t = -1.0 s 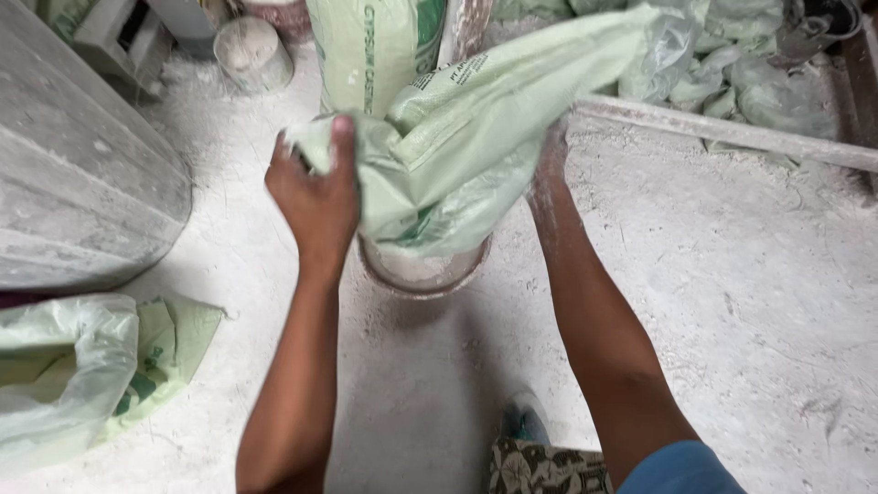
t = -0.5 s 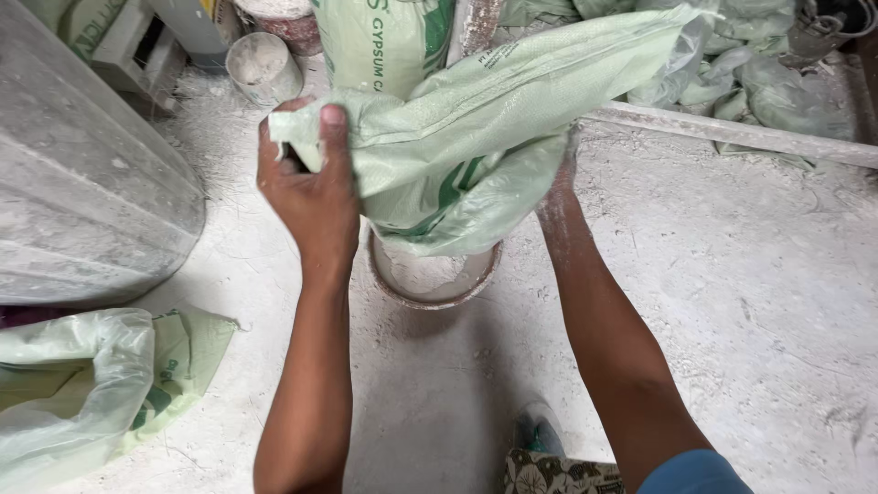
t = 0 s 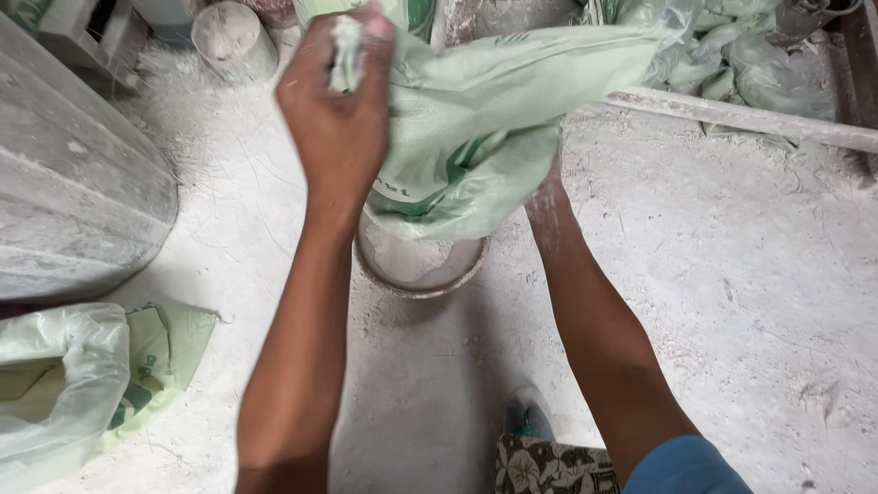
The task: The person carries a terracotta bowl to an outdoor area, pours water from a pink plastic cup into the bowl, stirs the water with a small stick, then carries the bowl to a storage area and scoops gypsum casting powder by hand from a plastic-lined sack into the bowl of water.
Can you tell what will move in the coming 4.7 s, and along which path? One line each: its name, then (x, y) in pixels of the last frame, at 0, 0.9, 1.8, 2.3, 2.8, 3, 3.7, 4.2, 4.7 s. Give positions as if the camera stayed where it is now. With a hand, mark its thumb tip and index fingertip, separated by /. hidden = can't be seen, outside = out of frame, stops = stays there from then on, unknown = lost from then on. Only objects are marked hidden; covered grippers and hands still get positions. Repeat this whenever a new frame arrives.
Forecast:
pale green plastic-lined gypsum sack: (473, 121) (428, 96) (459, 86) (463, 88) (450, 118) (463, 92) (356, 52) (383, 63) (423, 93)
left hand: (380, 25)/(379, 20) (319, 173)/(322, 161) (374, 184)/(392, 153) (396, 182)/(401, 164) (381, 186)/(396, 171) (372, 175)/(389, 162) (336, 141)/(334, 130) (305, 153)/(308, 137) (357, 164)/(367, 149)
right hand: (537, 88)/(519, 84) (520, 69)/(507, 71) (510, 91)/(496, 89) (513, 112)/(498, 110) (507, 113)/(495, 107) (516, 93)/(500, 89) (392, 137)/(420, 105) (454, 104)/(452, 96) (409, 163)/(413, 146)

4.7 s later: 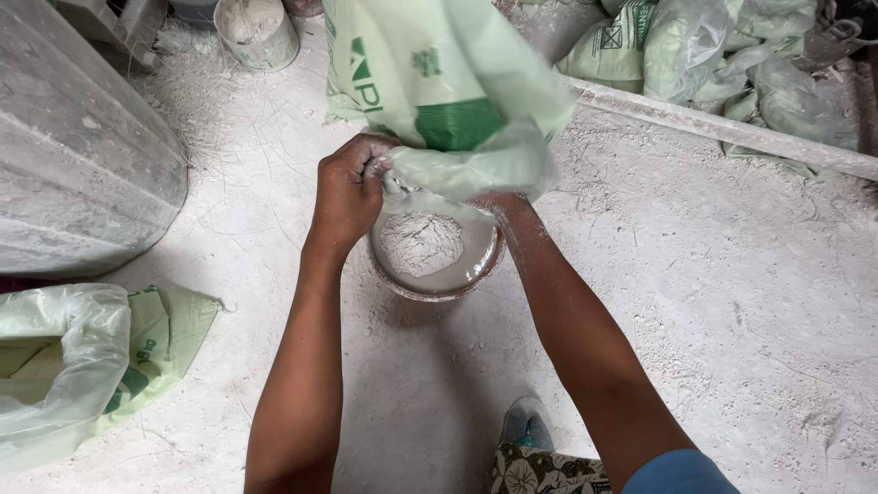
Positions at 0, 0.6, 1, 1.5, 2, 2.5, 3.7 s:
pale green plastic-lined gypsum sack: (453, 93) (437, 81) (433, 71) (457, 64) (468, 83) (471, 96) (471, 64)
left hand: (382, 161)/(393, 147) (360, 148)/(365, 139) (340, 150)/(342, 137) (398, 131)/(400, 149) (393, 156)/(399, 135) (403, 171)/(409, 154) (432, 163)/(412, 110)
right hand: (431, 164)/(435, 147) (440, 168)/(449, 148) (448, 163)/(461, 139) (442, 135)/(467, 115) (454, 137)/(481, 118) (473, 138)/(505, 120) (458, 142)/(491, 104)

